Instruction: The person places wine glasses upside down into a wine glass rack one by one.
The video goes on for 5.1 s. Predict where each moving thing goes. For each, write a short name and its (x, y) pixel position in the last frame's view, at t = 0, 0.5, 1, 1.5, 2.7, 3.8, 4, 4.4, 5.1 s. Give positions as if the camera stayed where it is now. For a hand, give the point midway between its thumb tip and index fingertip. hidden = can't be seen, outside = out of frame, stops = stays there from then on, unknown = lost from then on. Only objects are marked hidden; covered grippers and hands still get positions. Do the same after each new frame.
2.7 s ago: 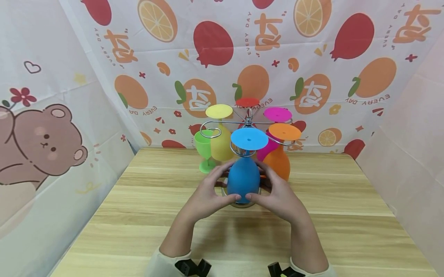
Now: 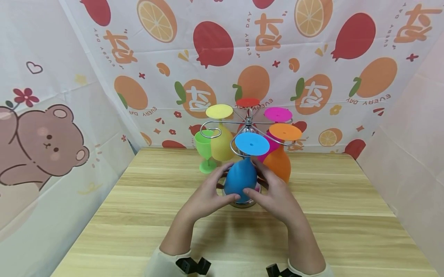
left hand: (227, 179) (227, 180) (226, 177) (196, 157) (201, 128) (194, 140) stops

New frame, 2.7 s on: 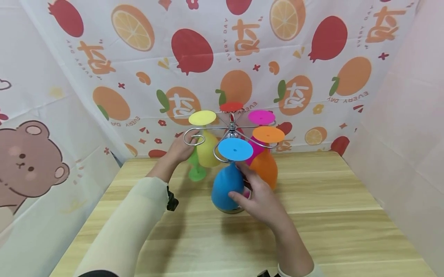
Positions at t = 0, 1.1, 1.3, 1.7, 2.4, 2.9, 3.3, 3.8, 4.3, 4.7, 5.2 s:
green plastic wine glass: (194, 158) (188, 156) (187, 156) (187, 156) (185, 156) (184, 158) (175, 161) (169, 180) (169, 184) (167, 174) (169, 170)
left hand: (186, 134) (180, 147) (180, 148) (179, 147) (177, 147) (177, 148) (164, 152) (133, 168) (147, 175) (159, 168) (159, 166)

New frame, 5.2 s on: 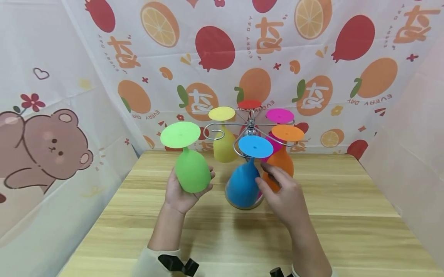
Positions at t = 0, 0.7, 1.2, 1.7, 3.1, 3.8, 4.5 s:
green plastic wine glass: (191, 163) (198, 166) (203, 170) (206, 171) (206, 165) (207, 164) (212, 159)
left hand: (180, 159) (187, 160) (190, 161) (189, 160) (185, 164) (179, 162) (196, 166)
right hand: (247, 173) (213, 184) (194, 181) (198, 180) (201, 178) (199, 181) (204, 177)

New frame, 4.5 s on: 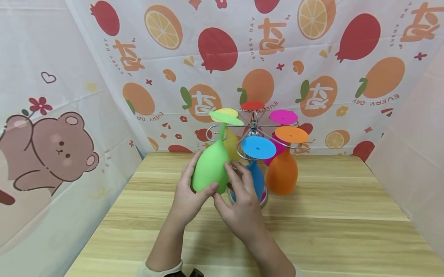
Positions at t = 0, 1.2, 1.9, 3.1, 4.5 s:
left hand: (198, 167) (203, 164) (203, 162) (192, 161) (205, 167)
right hand: (206, 179) (240, 175) (240, 168) unknown

